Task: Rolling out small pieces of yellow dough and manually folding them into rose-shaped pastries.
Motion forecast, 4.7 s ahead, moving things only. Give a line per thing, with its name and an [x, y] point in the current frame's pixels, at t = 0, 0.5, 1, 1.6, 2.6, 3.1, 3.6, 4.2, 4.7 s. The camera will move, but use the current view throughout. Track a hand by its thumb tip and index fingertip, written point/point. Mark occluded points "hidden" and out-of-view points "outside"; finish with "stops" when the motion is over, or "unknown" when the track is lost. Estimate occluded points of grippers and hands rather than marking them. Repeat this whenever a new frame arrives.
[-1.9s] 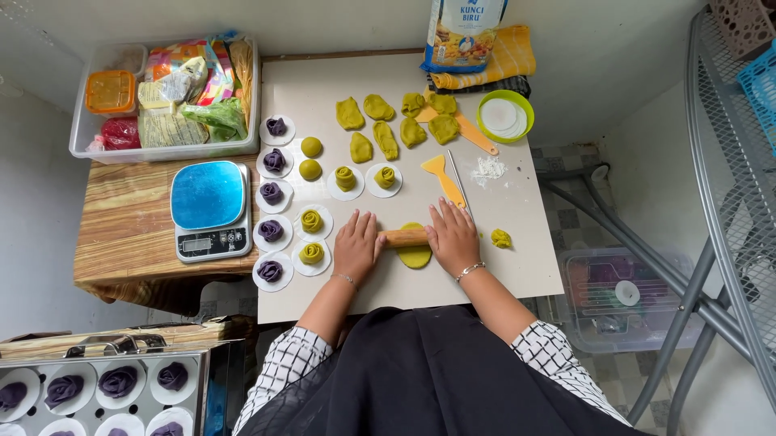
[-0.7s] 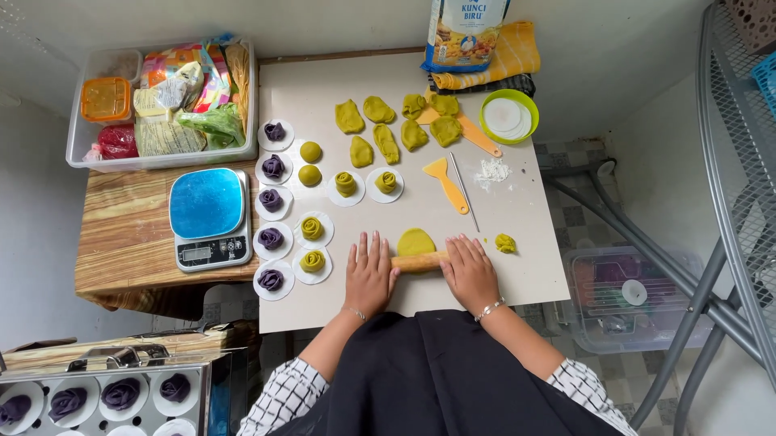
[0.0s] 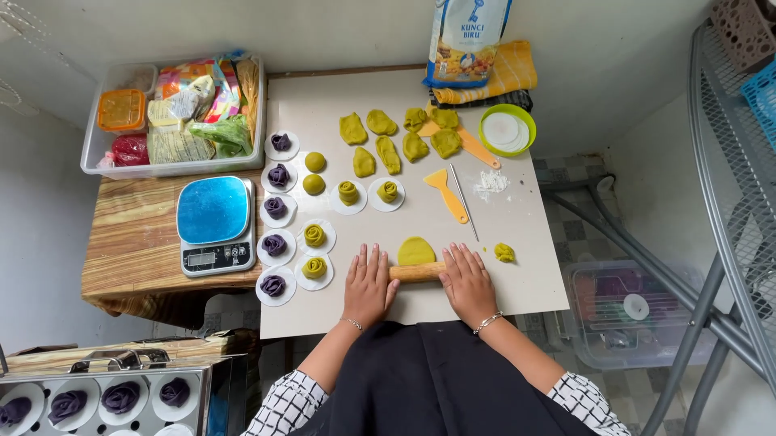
wooden rolling pin: [417, 272] [416, 263] [415, 254] [414, 258] [412, 254] [412, 256] [412, 270] [410, 263] [410, 252]
left hand: [400, 281]/[385, 254] [396, 258]/[382, 236] [395, 237]/[380, 211] [391, 249]/[378, 225] [388, 238]/[373, 216] [388, 246]/[373, 225] [390, 280]/[378, 252] [389, 262]/[378, 238] [386, 239]/[375, 219]
right hand: [441, 275]/[444, 252] [436, 252]/[439, 230] [436, 233]/[439, 214] [436, 243]/[441, 223] [436, 237]/[442, 217] [436, 243]/[441, 220] [440, 274]/[442, 250] [436, 259]/[440, 237] [435, 234]/[439, 214]

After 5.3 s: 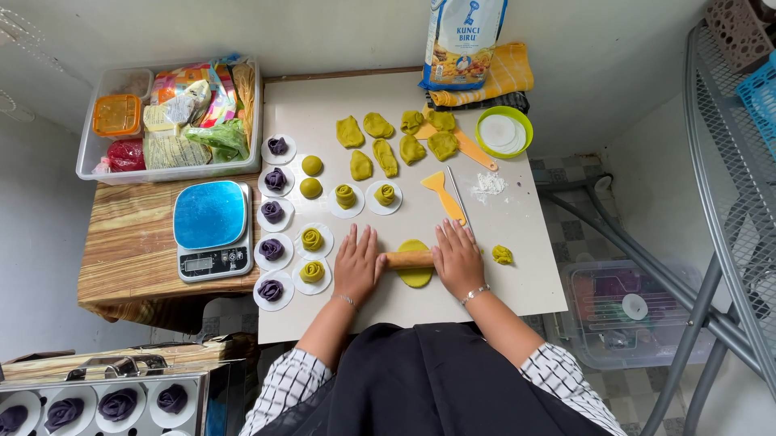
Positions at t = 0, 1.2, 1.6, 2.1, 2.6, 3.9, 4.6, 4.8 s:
left hand: [385, 255]/[374, 232] [388, 287]/[376, 259] [383, 241]/[373, 224] [385, 268]/[373, 243] [386, 283]/[374, 258] [389, 264]/[374, 240] [388, 247]/[375, 226] [389, 281]/[378, 252]
right hand: [433, 249]/[437, 228] [438, 276]/[441, 252] [433, 233]/[435, 214] [436, 259]/[438, 237] [438, 275]/[440, 251] [434, 249]/[439, 227] [433, 237]/[436, 217] [436, 269]/[438, 244]

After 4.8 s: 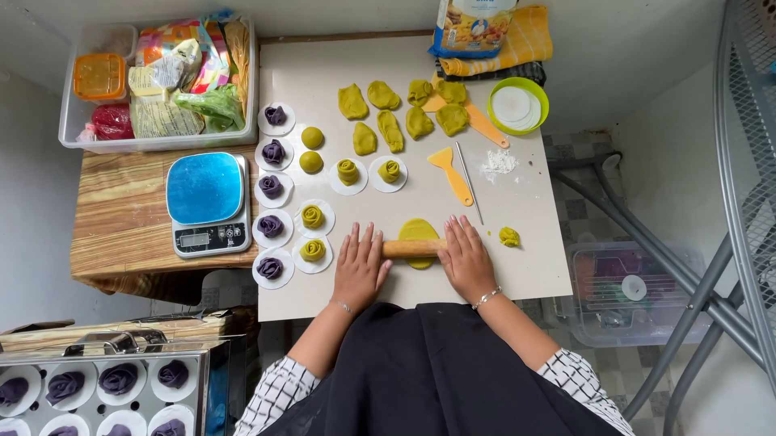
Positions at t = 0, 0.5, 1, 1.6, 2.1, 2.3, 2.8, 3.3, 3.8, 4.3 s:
wooden rolling pin: [412, 248] [412, 229] [411, 238] [411, 245] [410, 233] [410, 245] [408, 230] [407, 228] [408, 243] [404, 230]
left hand: [392, 263]/[380, 233] [387, 219]/[377, 199] [389, 244]/[379, 218] [391, 259]/[378, 230] [387, 233]/[376, 208] [388, 265]/[374, 233] [386, 231]/[371, 206] [385, 229]/[370, 203] [385, 265]/[370, 234] [382, 237]/[364, 211]
right hand: [440, 252]/[444, 225] [440, 207]/[444, 187] [441, 232]/[446, 208] [442, 247]/[446, 224] [441, 221]/[444, 200] [440, 246]/[447, 221] [439, 215]/[444, 193] [437, 213]/[447, 191] [437, 245]/[445, 219] [435, 220]/[441, 198]

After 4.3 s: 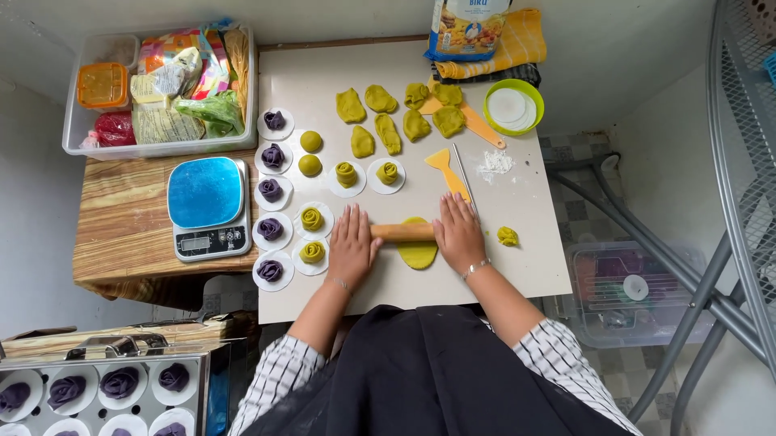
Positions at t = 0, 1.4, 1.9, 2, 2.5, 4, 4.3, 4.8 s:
wooden rolling pin: [404, 231] [403, 222] [402, 224] [402, 216] [403, 238] [407, 246] [407, 231] [408, 242]
left hand: [382, 239]/[364, 214] [381, 226]/[363, 202] [380, 233]/[364, 206] [379, 216]/[363, 193] [377, 258]/[368, 230] [384, 262]/[372, 231] [381, 225]/[368, 203] [385, 253]/[374, 229]
right hand: [434, 222]/[440, 200] [434, 200]/[437, 183] [434, 206]/[439, 186] [432, 192]/[438, 172] [435, 233]/[439, 213] [438, 244]/[442, 221] [433, 208]/[439, 189] [434, 237]/[440, 213]

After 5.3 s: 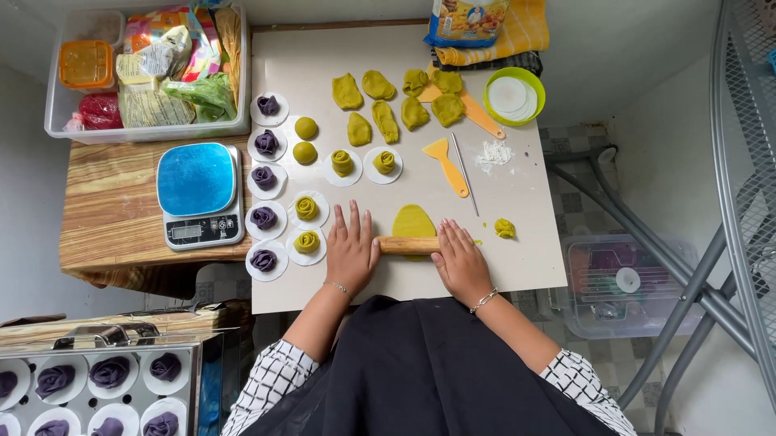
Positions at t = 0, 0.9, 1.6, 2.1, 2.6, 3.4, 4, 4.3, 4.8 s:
left hand: [376, 241]/[368, 213] [380, 218]/[368, 190] [382, 223]/[367, 197] [384, 264]/[372, 234] [382, 229]/[369, 205] [381, 236]/[368, 213] [376, 201]/[360, 181] [378, 248]/[366, 223] [375, 207]/[358, 180]
right hand: [432, 256]/[438, 229] [435, 223]/[436, 199] [433, 222]/[438, 197] [435, 267]/[438, 239] [433, 236]/[435, 209] [432, 245]/[438, 219] [435, 206]/[442, 187] [436, 254]/[442, 226] [436, 210]/[441, 190]

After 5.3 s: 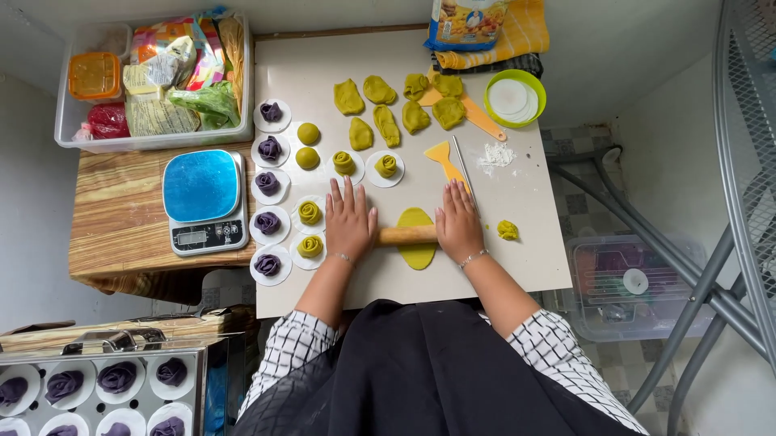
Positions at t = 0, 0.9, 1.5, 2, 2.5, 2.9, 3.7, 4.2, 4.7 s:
left hand: [376, 210]/[361, 188] [378, 216]/[361, 189] [374, 196]/[355, 171] [378, 241]/[363, 214] [377, 230]/[361, 204] [375, 207]/[358, 185] [376, 200]/[358, 179] [378, 232]/[364, 208] [377, 246]/[365, 220]
right hand: [438, 209]/[444, 187] [439, 218]/[445, 196] [437, 194]/[444, 171] [440, 240]/[446, 215] [439, 232]/[444, 209] [437, 207]/[443, 187] [439, 199]/[447, 177] [440, 232]/[446, 209] [441, 246]/[446, 221]

